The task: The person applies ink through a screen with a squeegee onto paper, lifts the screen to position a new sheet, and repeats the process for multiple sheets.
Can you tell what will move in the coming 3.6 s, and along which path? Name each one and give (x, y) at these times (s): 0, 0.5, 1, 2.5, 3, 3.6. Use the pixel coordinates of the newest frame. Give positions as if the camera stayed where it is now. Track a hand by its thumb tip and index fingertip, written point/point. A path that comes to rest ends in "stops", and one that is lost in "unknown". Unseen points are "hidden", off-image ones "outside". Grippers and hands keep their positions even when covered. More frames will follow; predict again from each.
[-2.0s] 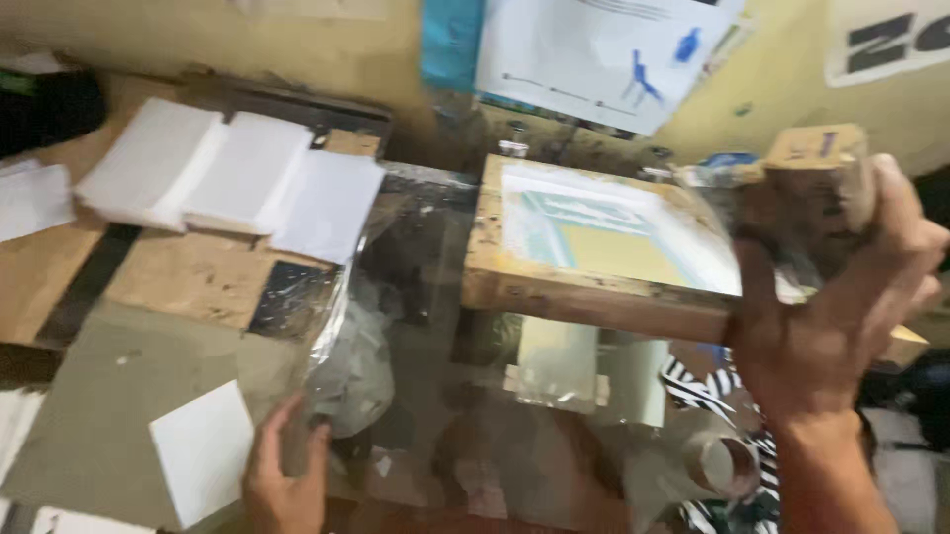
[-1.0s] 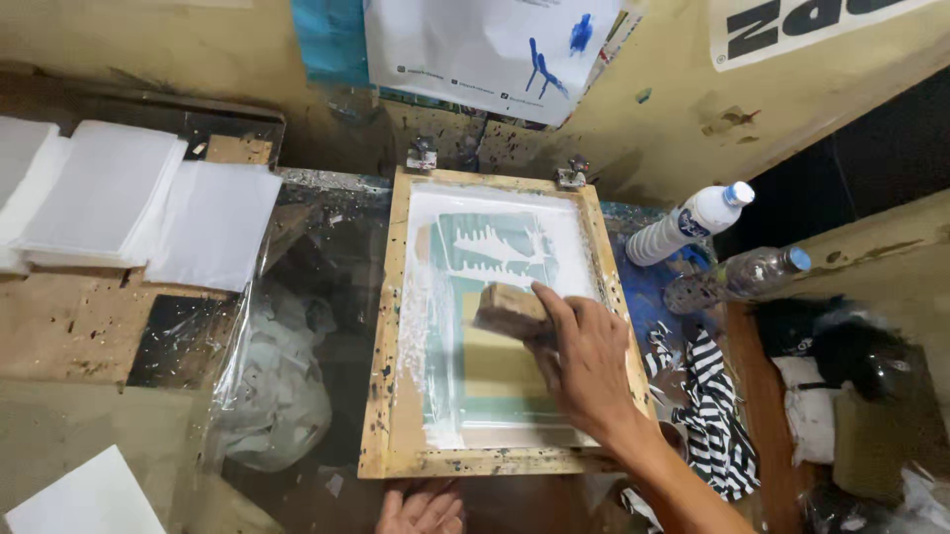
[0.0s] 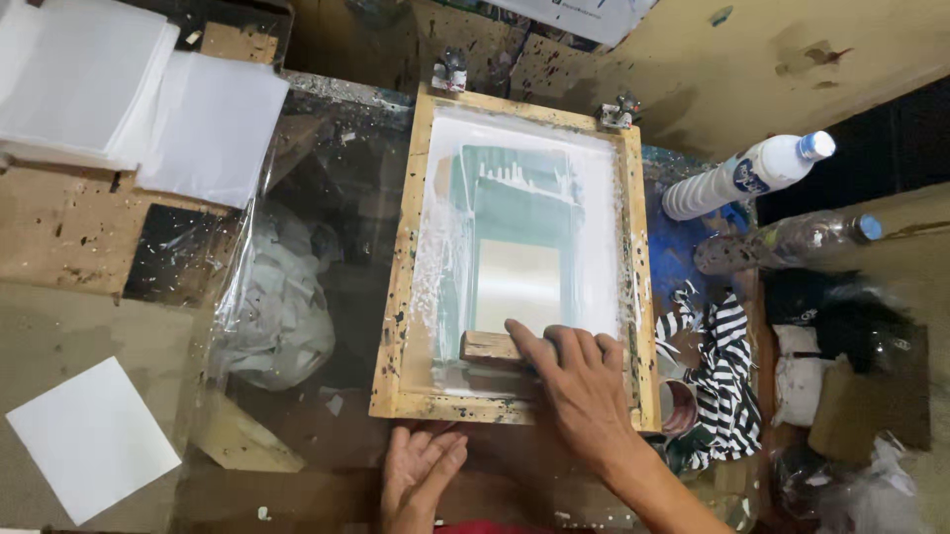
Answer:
wooden squeegee: (520, 353) (512, 334) (528, 187) (504, 330) (505, 289) (528, 224)
left hand: (459, 457)/(427, 454) (460, 455)/(421, 458) (457, 443)/(437, 431) (449, 426)/(438, 411) (452, 427)/(443, 418) (460, 446)/(436, 446)
right hand: (551, 379)/(515, 329) (546, 362)/(512, 315) (531, 223)/(524, 164) (519, 358)/(502, 307) (521, 317)/(502, 271) (531, 265)/(529, 202)

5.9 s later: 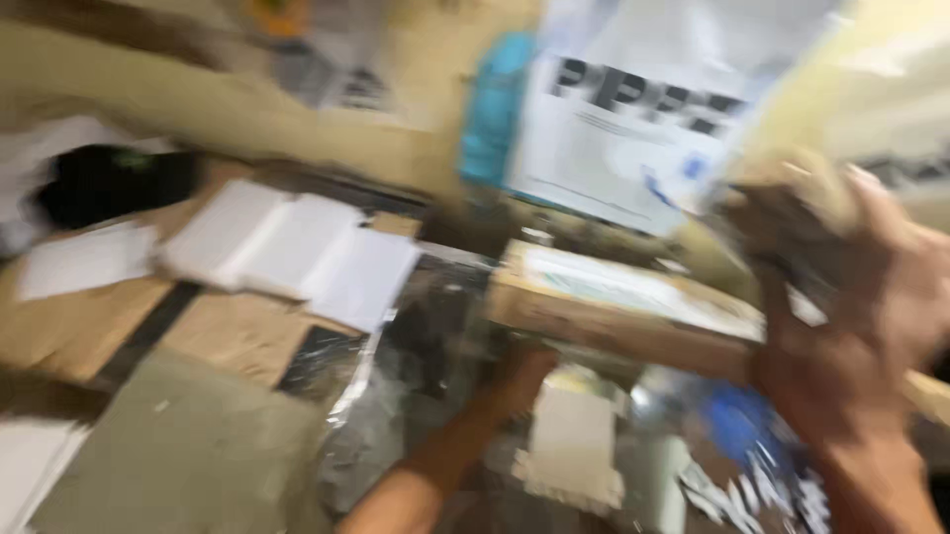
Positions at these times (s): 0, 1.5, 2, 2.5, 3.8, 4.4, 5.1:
wooden squeegee: (794, 230) hidden (799, 257) (801, 273) (627, 465) (591, 275) (579, 440)
wooden screen printing frame: (668, 314) hidden (634, 312) (643, 316) (583, 403) stops
clear sheet with white print: (573, 438) (255, 479) (248, 496) (248, 496) hidden hidden hidden
left hand: (545, 378)/(543, 386) (167, 488)/(159, 478) (520, 530)/(502, 453) (555, 498)/(546, 423) outside unknown

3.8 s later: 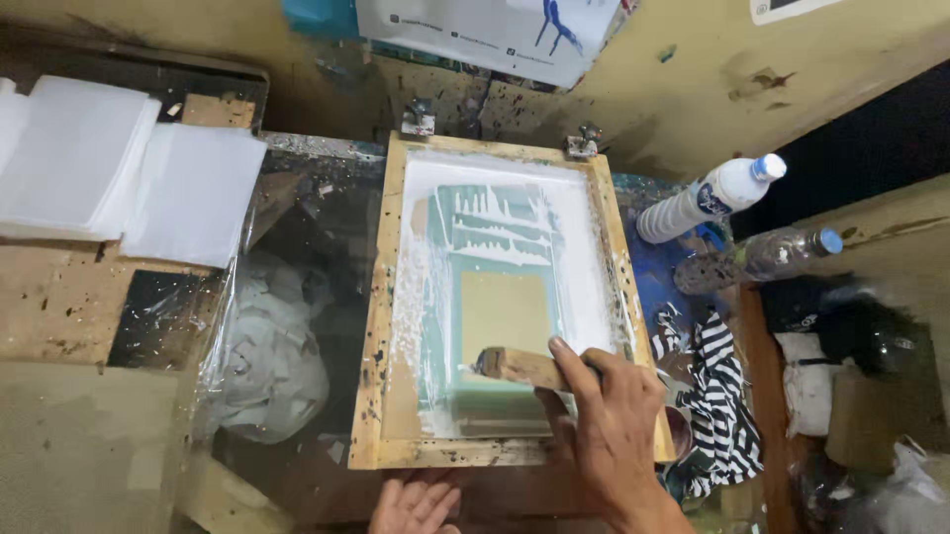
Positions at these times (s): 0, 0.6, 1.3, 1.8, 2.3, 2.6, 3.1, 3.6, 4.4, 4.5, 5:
wooden squeegee: (549, 371) (499, 158) (499, 348) (493, 399) (486, 201) (488, 298) (482, 372) (480, 248) (483, 329) (482, 308) (483, 294)
wooden screen printing frame: (505, 297) (502, 297) (499, 297) (493, 295) (493, 293) (492, 290) stops
right hand: (556, 409)/(562, 354) (502, 190)/(489, 143) (518, 376)/(485, 330) (510, 439)/(486, 379) (496, 234)/(481, 183) (500, 334)/(482, 277) (513, 406)/(476, 354) (494, 280)/(477, 230) (492, 357)/(478, 313) (497, 338)/(478, 291) (495, 329)/(476, 275)

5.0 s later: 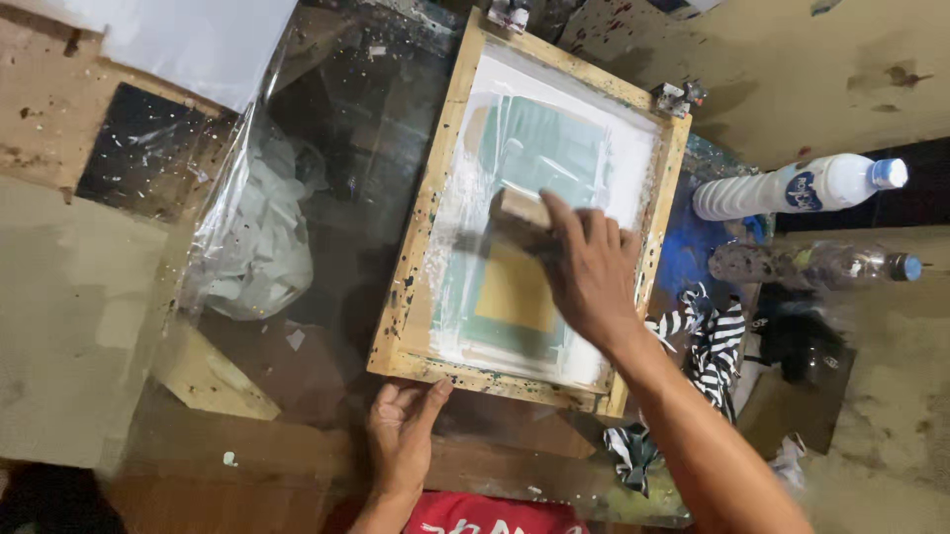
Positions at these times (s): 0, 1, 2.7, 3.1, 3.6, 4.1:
wooden squeegee: (548, 225) (558, 164) hidden hidden hidden hidden
clear sheet with white print: hidden hidden (536, 271) (498, 325) (215, 323) (208, 314)
left hand: (446, 394)/(431, 382) (447, 403)/(422, 408) (527, 210)/(529, 207) (440, 268)/(444, 262) (100, 264)/(108, 257) (484, 275)/(481, 222)
right hand: (546, 266)/(549, 203) (564, 210)/(568, 145) unknown

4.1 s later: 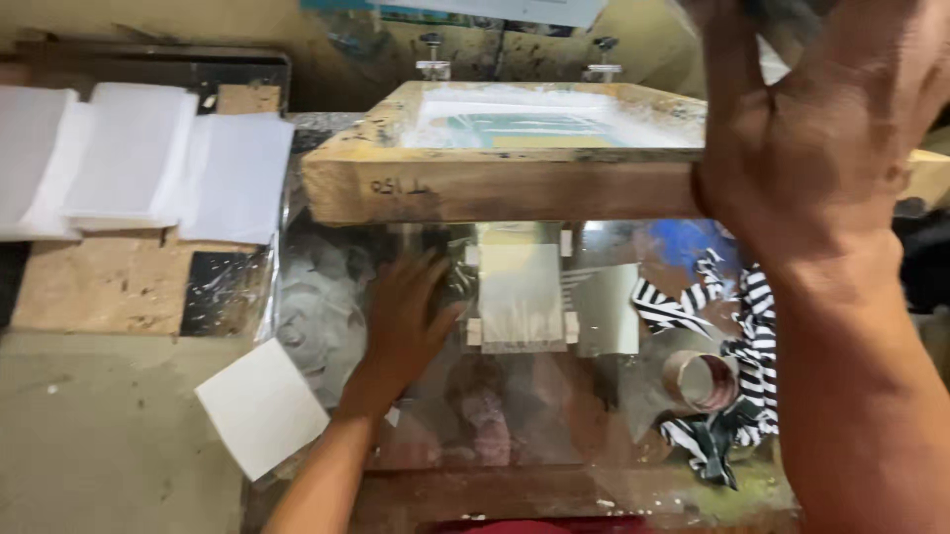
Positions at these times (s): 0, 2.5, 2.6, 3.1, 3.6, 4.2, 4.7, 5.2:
wooden squeegee: hidden hidden hidden (783, 52) (778, 42) (771, 29) (771, 31) (751, 48)
clear plastic sheet: (521, 297) (511, 319) (511, 317) (525, 313) (525, 315) (530, 316) stops
left hand: (460, 312)/(444, 270) (462, 264)/(470, 271) (450, 266)/(459, 269) (491, 275)/(491, 280) (506, 267)/(510, 251) (505, 274)/(514, 273) (552, 356)/(535, 296) (560, 347)/(544, 294)

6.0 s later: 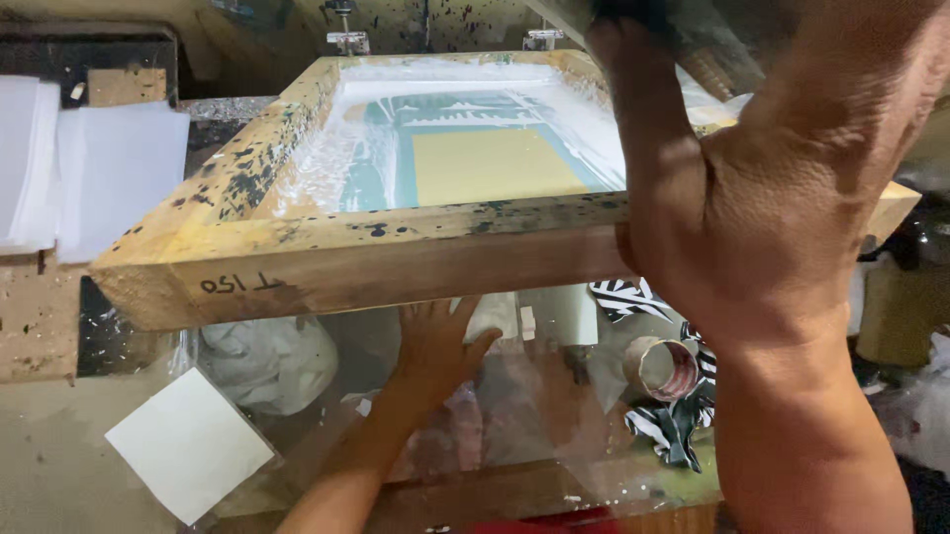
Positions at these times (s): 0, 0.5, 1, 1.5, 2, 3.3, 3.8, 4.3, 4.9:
wooden squeegee: (698, 37) (711, 63) (720, 77) (692, 74) (687, 82) (515, 328) (449, 87) (443, 171) (469, 382)
wooden screen printing frame: (487, 171) (486, 176) (487, 183) (479, 182) (478, 183) (488, 254) (490, 257) (493, 260) (468, 257)
left hand: (499, 342)/(483, 293) (498, 368)/(479, 311) (462, 394)/(420, 344) (458, 377)/(403, 335) (456, 388)/(438, 365) (392, 446)/(428, 430) unknown
right hand: (622, 38)/outside (640, 67)/outside (647, 67)/(755, 1) (649, 68)/(698, 24) (652, 78)/(695, 32) (522, 368)/(527, 302) (469, 137)/(440, 62) (471, 200)/(430, 154) (495, 423)/(458, 360)

